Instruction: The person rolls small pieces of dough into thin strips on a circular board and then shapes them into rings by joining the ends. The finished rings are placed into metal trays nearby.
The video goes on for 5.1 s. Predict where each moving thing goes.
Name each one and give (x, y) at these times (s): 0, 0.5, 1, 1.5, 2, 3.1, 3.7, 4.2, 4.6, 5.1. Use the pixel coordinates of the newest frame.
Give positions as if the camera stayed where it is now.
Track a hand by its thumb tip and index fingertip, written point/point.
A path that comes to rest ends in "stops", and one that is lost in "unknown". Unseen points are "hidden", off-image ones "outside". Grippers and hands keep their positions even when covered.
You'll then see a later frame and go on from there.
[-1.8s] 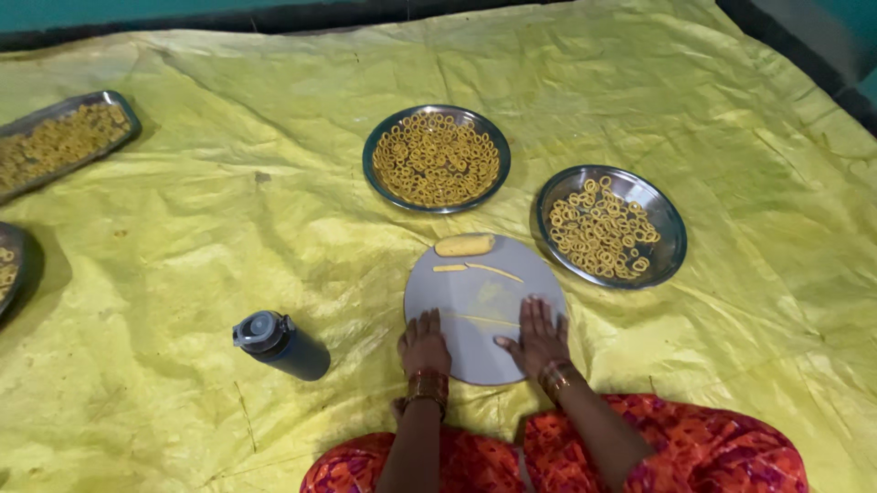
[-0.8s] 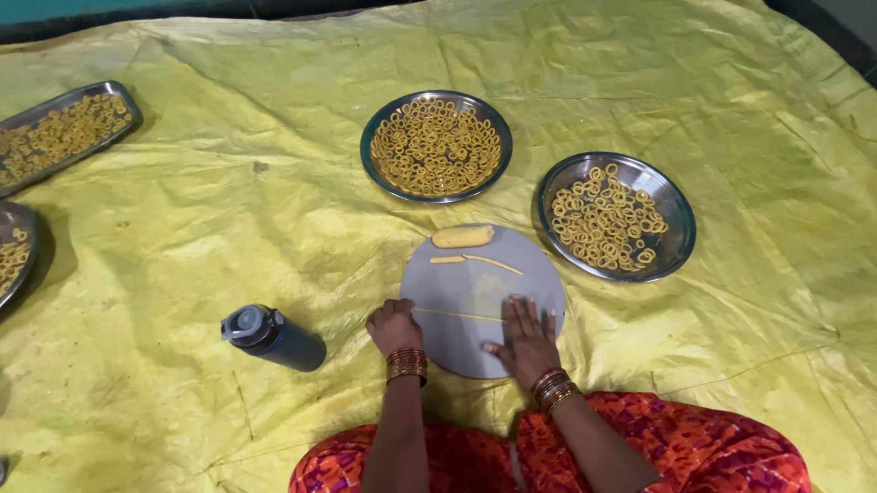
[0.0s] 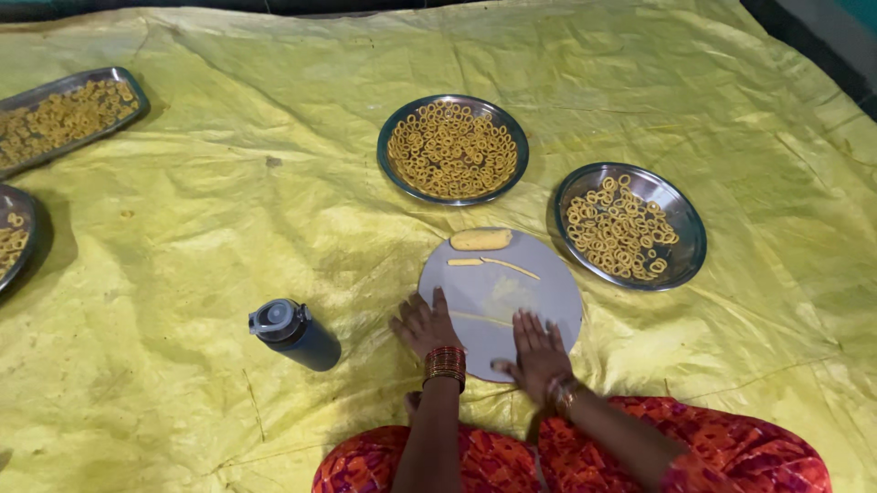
long thin dough strand: (482, 319) (486, 324) (484, 322) (486, 315) (487, 314) (491, 301) (493, 307) stops
left hand: (460, 355)/(437, 294) (462, 351)/(431, 284) (460, 351)/(431, 285) (461, 352)/(429, 283) (463, 353)/(429, 285) (423, 317)/(425, 294) (420, 313)/(422, 304) (421, 321)/(423, 310) (423, 329)/(423, 321) (432, 323)/(433, 322)
right hand: (493, 360)/(517, 315) (503, 369)/(524, 322) (503, 365)/(526, 318) (504, 354)/(530, 307) (510, 349)/(535, 305) (525, 336)/(554, 301) (532, 333)/(561, 301) (531, 331)/(555, 299) (532, 336)/(556, 300) (533, 340)/(538, 307)

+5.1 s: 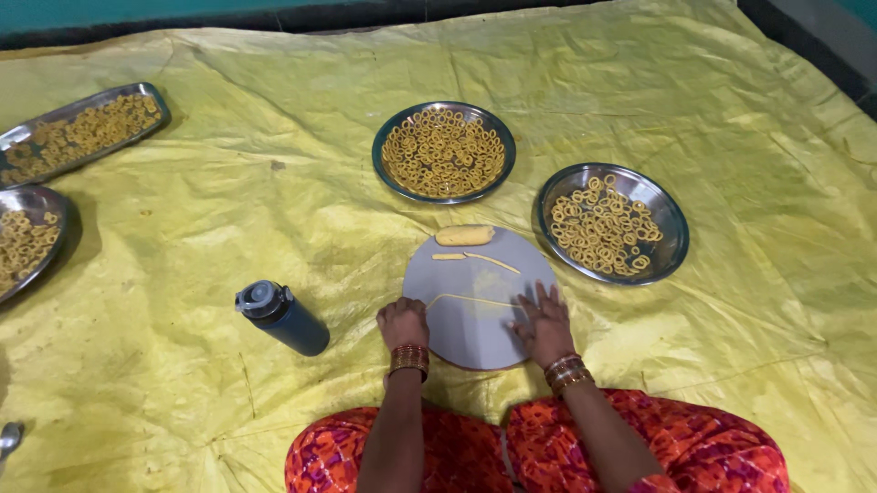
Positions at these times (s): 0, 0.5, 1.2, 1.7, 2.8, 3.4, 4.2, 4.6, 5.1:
long thin dough strand: (476, 299) (505, 301) (508, 300) (521, 299) (524, 294) (524, 291) (514, 295) stops
small dough ring: hidden hidden hidden hidden hidden (453, 327) (464, 325) (472, 322) (541, 272)
left hand: (420, 310)/(421, 309) (457, 323)/(453, 315) (444, 318)/(447, 315) (452, 322)/(450, 310) (455, 335)/(450, 312) (459, 326)/(451, 313) (460, 324)/(458, 305) (463, 324)/(454, 306) (449, 329)/(457, 309)
right hand: (515, 327)/(520, 296) (455, 351)/(461, 305) (467, 336)/(465, 326) (466, 333)/(463, 328) (472, 332)/(468, 328) (483, 321)/(474, 306) (476, 322)/(464, 322) (482, 319)/(473, 319) (544, 283)/(540, 268)

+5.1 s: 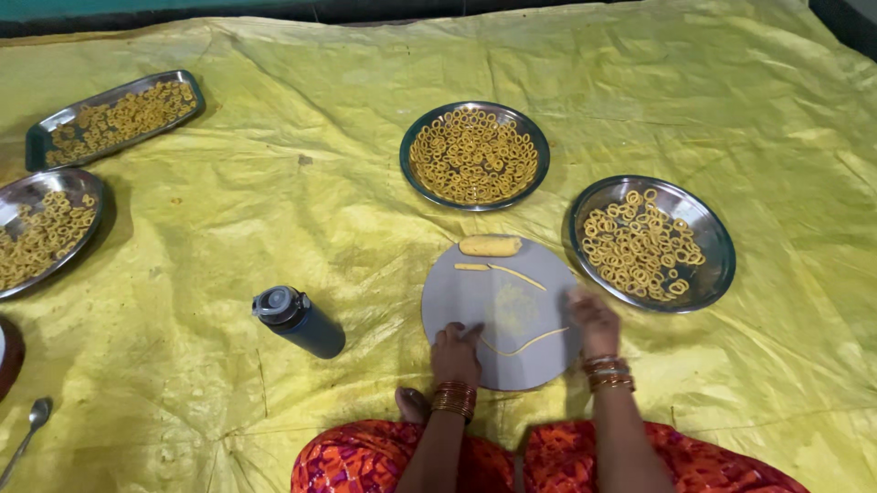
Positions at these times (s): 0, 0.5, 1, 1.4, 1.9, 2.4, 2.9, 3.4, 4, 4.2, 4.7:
long thin dough strand: (521, 349) (490, 356) (488, 352) (483, 346) (486, 344) (502, 340) (502, 337) (500, 329) (505, 336) (506, 338) (508, 342)
small dough ring: hidden hidden hidden hidden hidden (485, 348) (485, 343) (484, 343) (485, 341) (489, 341) (539, 309)
left hand: (470, 347)/(480, 328) (473, 349)/(475, 346) (477, 335)/(480, 327) (483, 338)/(482, 329) (484, 349)/(485, 331) (485, 353)/(482, 333) (485, 343)/(481, 330) stops
right hand: (576, 308)/(573, 292) (504, 357)/(503, 336) (501, 351)/(498, 340) (495, 350)/(494, 346) (499, 346)/(493, 340) (508, 336)/(501, 328) (515, 333)/(509, 313) (517, 333)/(509, 308) (501, 344)/(493, 335) (501, 342)/(493, 337) (563, 307)/(550, 303)

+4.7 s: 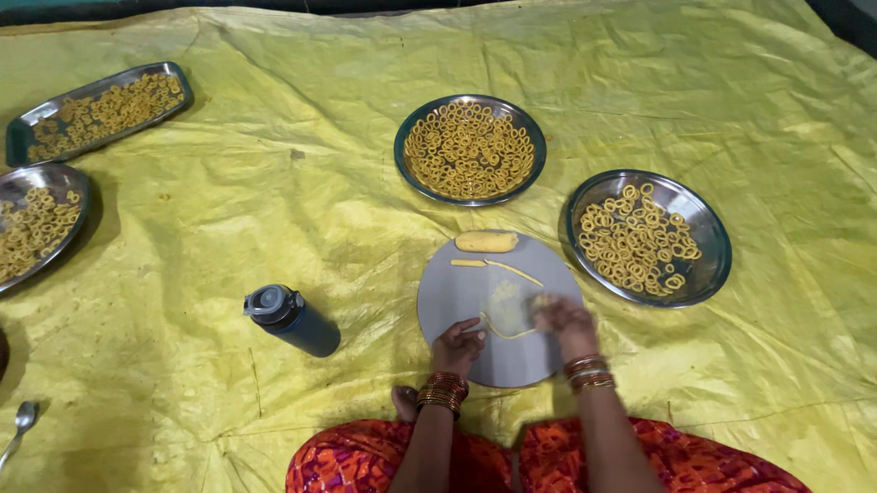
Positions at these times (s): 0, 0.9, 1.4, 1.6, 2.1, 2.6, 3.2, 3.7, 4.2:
long thin dough strand: (510, 336) (490, 326) (493, 329) (505, 341) (492, 319) (492, 338) (495, 335) (500, 332) (508, 319)
right hand: (564, 299)/(551, 295) (495, 336)/(497, 328) (504, 328)/(498, 322) (502, 330)/(495, 318) (503, 327)/(500, 318) (489, 342)/(487, 334) (489, 339)/(485, 329) (494, 335)/(491, 327) (519, 327)/(502, 304)

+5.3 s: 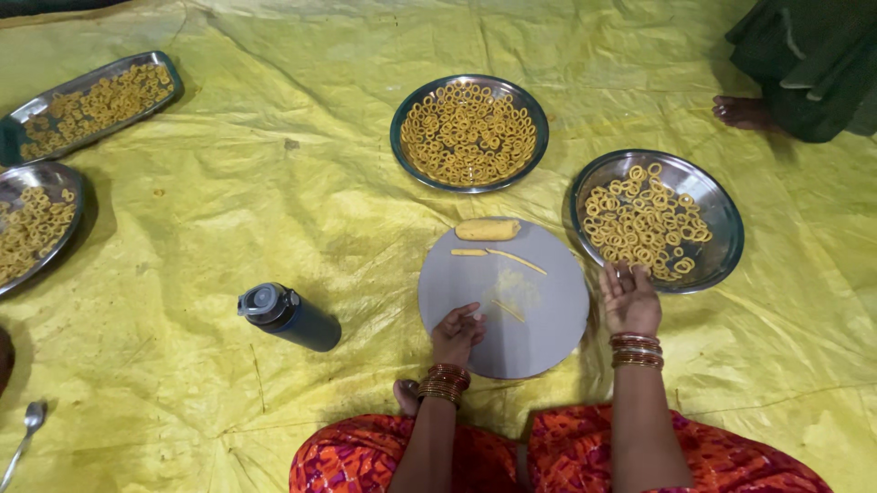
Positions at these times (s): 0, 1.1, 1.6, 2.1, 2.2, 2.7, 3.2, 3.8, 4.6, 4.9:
long thin dough strand: (510, 310) (497, 320) (500, 309) (486, 326) (484, 327) (490, 320) hidden hidden hidden hidden
right hand: (637, 270)/(630, 261) (505, 318)/(500, 316) (513, 313)/(504, 302) (500, 330)/(490, 324) (499, 327)/(489, 321) (501, 322)/(495, 313) (507, 318)/(500, 307) (530, 308)/(518, 291) (515, 310)/(503, 308) (531, 318)/(520, 299)

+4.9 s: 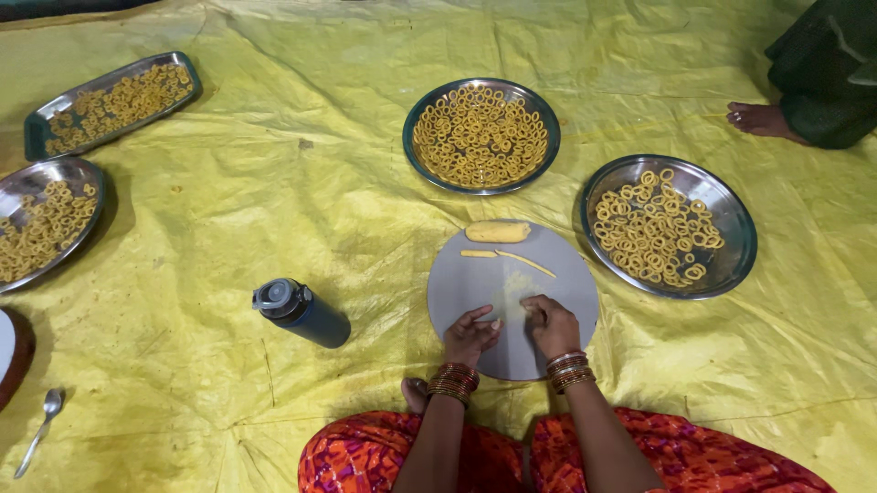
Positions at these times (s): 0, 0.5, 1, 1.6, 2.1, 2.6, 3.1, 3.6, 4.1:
curved dough strip: (528, 260) (528, 260) (528, 260) (517, 257) (513, 261) (501, 302) (506, 294) stops
small dough ring: (496, 325) (497, 324) (546, 291) hidden hidden hidden hidden hidden hidden
left hand: (495, 324)/(490, 310) (496, 326)/(493, 307) (488, 326)/(488, 312) (497, 367)/(459, 310) stops
right hand: (537, 318)/(525, 299) (532, 322)/(510, 295) (556, 297)/(544, 290) (535, 289)/(546, 256) (535, 278)/(527, 261) (532, 336)/(525, 310) (502, 315)/(538, 279) (498, 307)/(537, 275) (505, 311)/(534, 275)

